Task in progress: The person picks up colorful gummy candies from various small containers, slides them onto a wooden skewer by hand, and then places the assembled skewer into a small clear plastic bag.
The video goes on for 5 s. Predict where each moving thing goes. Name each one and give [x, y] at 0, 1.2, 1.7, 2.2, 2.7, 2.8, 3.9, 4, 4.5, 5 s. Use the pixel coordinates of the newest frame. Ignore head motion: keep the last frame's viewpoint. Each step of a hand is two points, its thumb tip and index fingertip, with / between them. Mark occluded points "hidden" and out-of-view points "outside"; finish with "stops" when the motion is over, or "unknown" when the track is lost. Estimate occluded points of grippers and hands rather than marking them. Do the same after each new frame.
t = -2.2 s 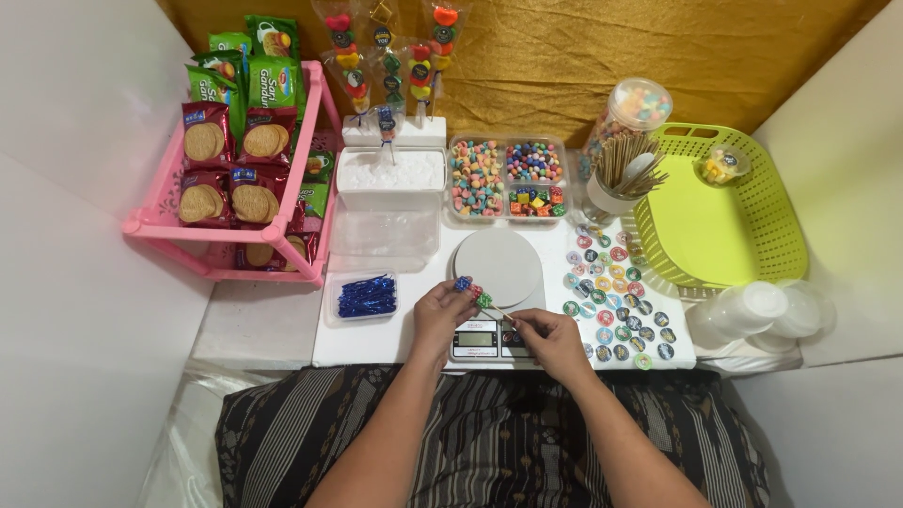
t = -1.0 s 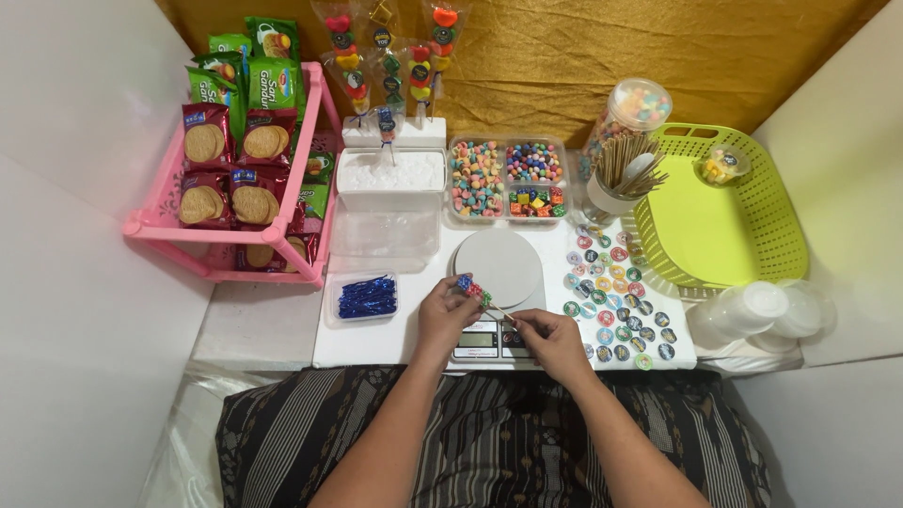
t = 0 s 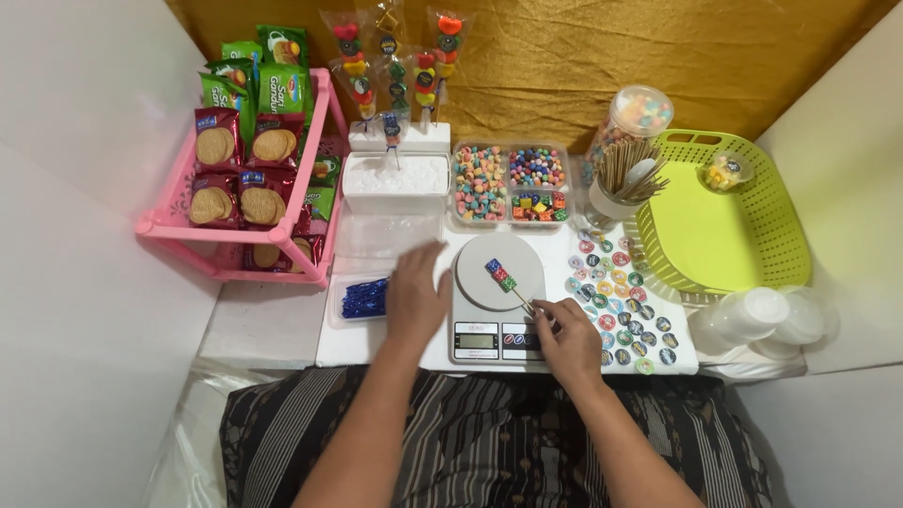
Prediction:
small clear plastic bag: hidden [414, 256] [495, 322] [428, 307] [432, 303] [432, 304] [437, 295] [437, 294] [435, 291] [440, 297]
left hand: [447, 274]/[446, 246] [403, 248]/[399, 230] [501, 329]/[492, 302] [457, 303]/[453, 303] [450, 293]/[446, 297] [451, 292]/[446, 295] [454, 285]/[445, 289] [454, 285]/[447, 288] [456, 288]/[445, 296] [447, 280]/[442, 297]
right hand: [539, 316]/[535, 307] [539, 311]/[536, 292] [519, 333]/[516, 326] [548, 311]/[546, 303] [545, 319]/[547, 304] [546, 319]/[546, 305] [556, 314]/[552, 309] stops

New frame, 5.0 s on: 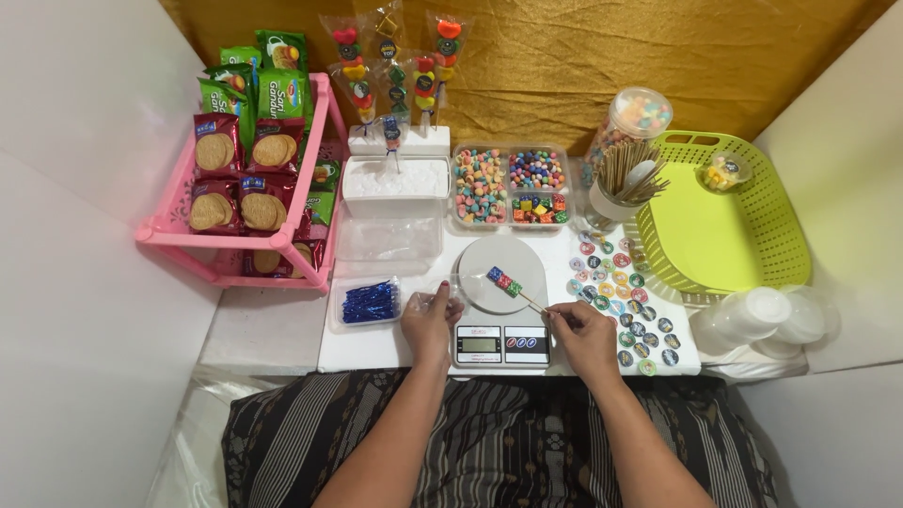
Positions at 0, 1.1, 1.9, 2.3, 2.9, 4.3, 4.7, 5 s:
skewer with blue, red and green candies: [514, 288] [513, 291] [509, 293] [512, 289] [507, 296] [504, 301] [505, 306] [500, 309]
small clear plastic bag: [437, 299] [448, 287] [437, 297] [439, 296] [445, 292] [453, 289] [462, 301] [470, 306]
left hand: [444, 282]/[439, 300] [451, 292]/[440, 285] [448, 287]/[443, 296] [444, 285]/[440, 300] [457, 289]/[451, 299] [461, 294]/[455, 286] [483, 305]/[476, 295] [488, 308]/[482, 302]

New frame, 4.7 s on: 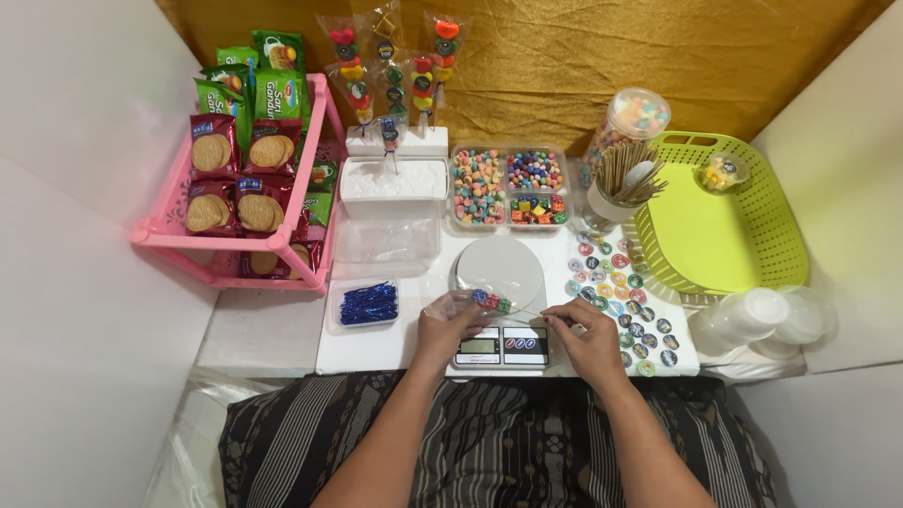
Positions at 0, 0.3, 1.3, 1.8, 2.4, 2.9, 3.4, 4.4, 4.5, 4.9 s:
skewer with blue, red and green candies: [504, 306] [498, 309] [480, 307] [483, 309] [480, 313] [477, 313] [479, 312] [496, 304] [491, 307] [488, 310]
small clear plastic bag: [460, 302] [469, 307] [482, 303] [493, 306] [494, 313] [492, 315] [494, 314] stops
left hand: [481, 306]/[475, 296] [486, 309]/[480, 303] [497, 316]/[494, 310] [497, 316]/[492, 319] [496, 315]/[492, 317] [496, 311]/[495, 315] [494, 298]/[478, 311] [484, 304]/[483, 298] [482, 305]/[479, 300] [480, 308]/[474, 302]
right hand: [549, 321]/[544, 316] [543, 324]/[539, 320] [543, 322]/[536, 314] [550, 319]/[541, 313] [545, 321]/[539, 314] [539, 322]/[535, 314] [537, 323]/[536, 296] [548, 315]/[545, 306] [540, 318]/[538, 309] [513, 339]/[534, 289]

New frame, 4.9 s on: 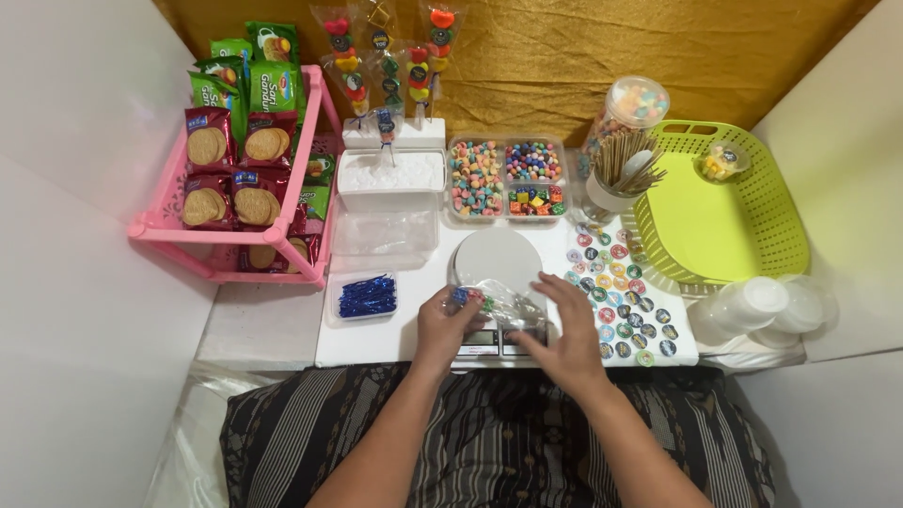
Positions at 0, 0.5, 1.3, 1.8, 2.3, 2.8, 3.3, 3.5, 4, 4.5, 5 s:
skewer with blue, red and green candies: [487, 303] [489, 313] [501, 289] stops
small clear plastic bag: [499, 305] [496, 313] [502, 289] [502, 289] [502, 289] [497, 285] [499, 286] [500, 287] stops
blue twist tie: hidden hidden hidden hidden hidden [458, 290] [503, 309] [501, 307] [510, 317] [475, 298] [467, 281]
left hand: [479, 301]/[474, 296] [488, 305]/[481, 288] [370, 306]/[372, 298] [367, 293]/[371, 286] [356, 290]/[374, 278] [460, 305]/[456, 277] [495, 326]/[498, 311] [492, 323]/[497, 311] [502, 333]/[508, 324] [485, 322]/[490, 308] [460, 310]/[462, 295]
right hand: [512, 332]/[533, 282] [506, 336]/[517, 318] [507, 320]/[526, 287] [523, 312]/[533, 290] [530, 313]/[535, 294] [507, 308]/[499, 302] [513, 305]/[510, 302] [507, 309]/[506, 297] [515, 306]/[517, 305] [536, 296]/[533, 289] [518, 314]/[535, 294]

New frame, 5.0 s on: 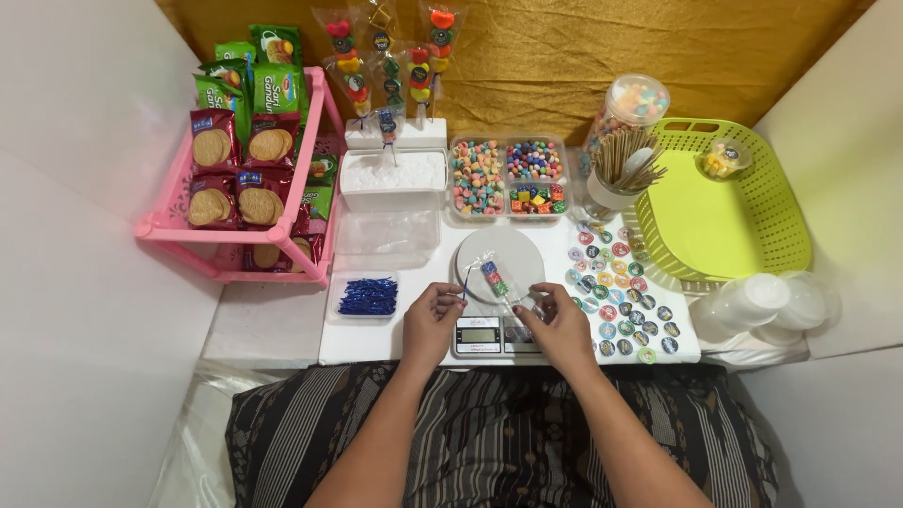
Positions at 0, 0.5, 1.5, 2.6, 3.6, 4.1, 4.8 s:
skewer with blue, red and green candies: [499, 289] [498, 292] [510, 281] [457, 286] [481, 310] stops
small clear plastic bag: [501, 291] [499, 292] [512, 283] [467, 296] [484, 315] [481, 314] [481, 307]
left hand: [459, 308]/[461, 293] [453, 307]/[456, 284] [473, 287]/[476, 282] [451, 291]/[443, 281] [489, 314]/[476, 304] [480, 309]/[471, 301] [484, 313]/[477, 296]
right hand: [516, 312]/[533, 292] [513, 319]/[527, 297] [525, 310]/[536, 291] [516, 320]/[514, 308] [510, 319]/[508, 308] [507, 318]/[500, 308] [500, 330]/[498, 326]

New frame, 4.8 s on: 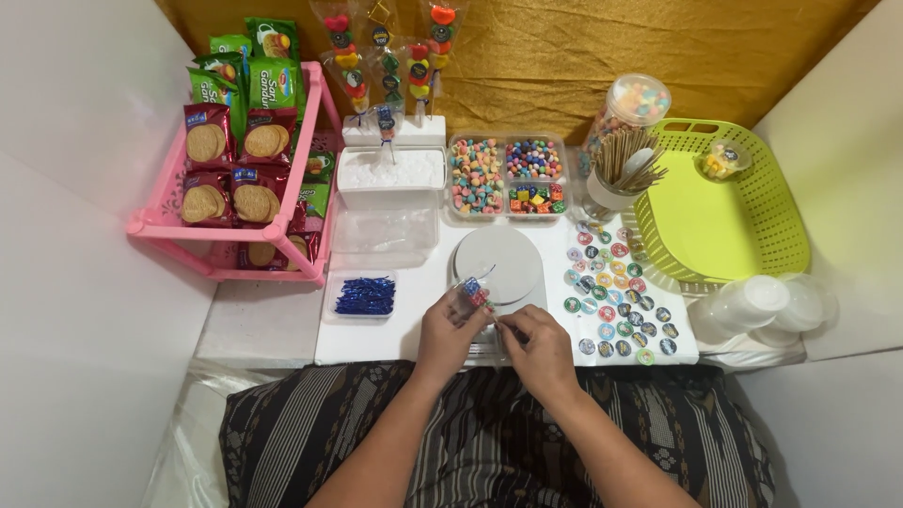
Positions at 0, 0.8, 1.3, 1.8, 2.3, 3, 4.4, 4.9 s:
skewer with blue, red and green candies: [485, 306] [481, 310] [478, 307] [475, 309] [491, 298] [508, 287] [496, 307] [502, 313]
small clear plastic bag: [483, 306] [480, 308] [476, 305] [475, 306] [490, 296] [506, 289] [497, 304] [502, 311]
left hand: [486, 312]/[479, 295] [476, 298]/[473, 295] [467, 294]/[464, 290] [464, 294]/[462, 295] [482, 307]/[472, 279] [493, 307]/[491, 300] [493, 321]/[490, 319] [489, 322]/[492, 317]
right hand: [502, 329]/[500, 325] [500, 330]/[497, 326] [497, 330]/[491, 313] [495, 329]/[486, 310] [510, 325]/[505, 308] [520, 313]/[521, 299] [505, 325]/[502, 320] [506, 326]/[509, 315]

